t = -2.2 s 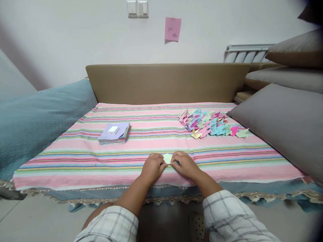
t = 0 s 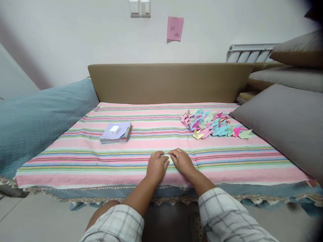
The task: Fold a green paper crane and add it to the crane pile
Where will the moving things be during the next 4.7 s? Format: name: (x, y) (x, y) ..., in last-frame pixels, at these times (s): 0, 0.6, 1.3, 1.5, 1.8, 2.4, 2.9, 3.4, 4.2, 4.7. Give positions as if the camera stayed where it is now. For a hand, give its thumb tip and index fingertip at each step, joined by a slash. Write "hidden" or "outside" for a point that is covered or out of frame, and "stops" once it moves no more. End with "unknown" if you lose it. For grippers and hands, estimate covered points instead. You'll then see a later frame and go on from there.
left hand: (167, 161)/(169, 159) (168, 161)/(168, 159) (168, 162)/(168, 159) (168, 161)/(168, 159) (168, 161)/(168, 155) (169, 161)/(168, 161) (166, 163)/(169, 162) (165, 165)/(167, 165) (165, 172)/(172, 163) (165, 172)/(171, 164)
right hand: (172, 156)/(168, 154) (171, 156)/(168, 156) (175, 158)/(168, 157) (170, 156)/(168, 155) (170, 158)/(168, 157) (171, 160)/(170, 161) (172, 163)/(170, 163) (174, 165)/(170, 164) (182, 171)/(178, 165) (170, 177)/(167, 162)

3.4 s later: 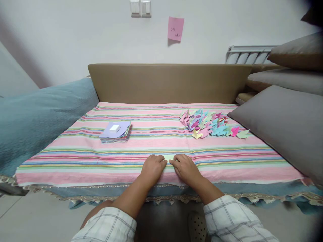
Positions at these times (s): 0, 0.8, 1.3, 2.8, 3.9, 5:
right hand: (173, 164)/(169, 162) (181, 169)/(177, 163) (169, 176)/(166, 160) (171, 162)/(167, 163) (172, 162)/(169, 162) (169, 160)/(170, 160)

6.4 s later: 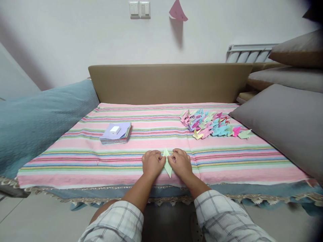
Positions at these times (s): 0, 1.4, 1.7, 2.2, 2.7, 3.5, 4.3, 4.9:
left hand: (164, 157)/(163, 162) (164, 158)/(166, 154) (164, 158)/(165, 152) (165, 159)/(164, 156) (165, 158)/(163, 154) (171, 157)/(167, 154) (164, 162)/(164, 158) (163, 165)/(168, 164)
right hand: (169, 157)/(171, 161) (170, 156)/(167, 155) (171, 157)/(169, 155) (171, 158)/(169, 152) (170, 157)/(168, 152) (171, 157)/(167, 153) (169, 161)/(166, 159) (174, 164)/(169, 163)

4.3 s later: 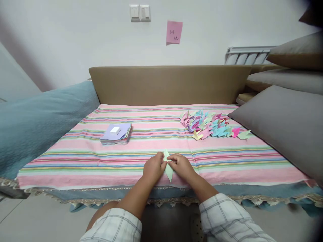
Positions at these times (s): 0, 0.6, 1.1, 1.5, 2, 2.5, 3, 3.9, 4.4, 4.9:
light green origami paper: (168, 165) (168, 166) (168, 164) (167, 158) stops
left hand: (164, 162)/(164, 159) (163, 165)/(168, 164) (167, 169)/(168, 165) (167, 165)/(168, 165) (166, 162)/(166, 165) (165, 161)/(164, 163) (165, 159)/(163, 164) (165, 160)/(166, 155) (164, 161)/(162, 160) (165, 162)/(163, 160)
right hand: (169, 162)/(166, 159) (174, 165)/(169, 164) (175, 167)/(170, 165) (173, 164)/(170, 165) (170, 161)/(170, 164) (171, 159)/(170, 158) (170, 159)/(167, 157) (169, 159)/(167, 157) (170, 160)/(167, 157) (171, 159)/(169, 154)

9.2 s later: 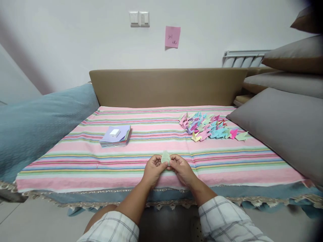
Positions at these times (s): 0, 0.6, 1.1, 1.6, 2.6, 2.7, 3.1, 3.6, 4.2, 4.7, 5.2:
light green origami paper: (166, 158) (169, 158) (169, 158) (168, 158) (166, 163) (165, 164) (164, 161) (162, 161) (162, 162) (163, 164) (164, 165)
left hand: (170, 162)/(164, 160) (169, 163)/(166, 161) (168, 161)/(165, 159) (167, 160)/(164, 161) (164, 160)/(162, 162) (163, 159)/(161, 162) (166, 161)/(164, 163) (165, 161)/(163, 159) (164, 160)/(163, 160) (165, 162)/(167, 161) (164, 164)/(167, 163)
right hand: (169, 161)/(168, 160) (171, 159)/(169, 159) (170, 158)/(169, 158) (168, 162)/(168, 159) (164, 168)/(167, 165) (164, 169)/(167, 165) (164, 168)/(169, 161) (166, 163)/(167, 163) (166, 164)/(167, 164) stops

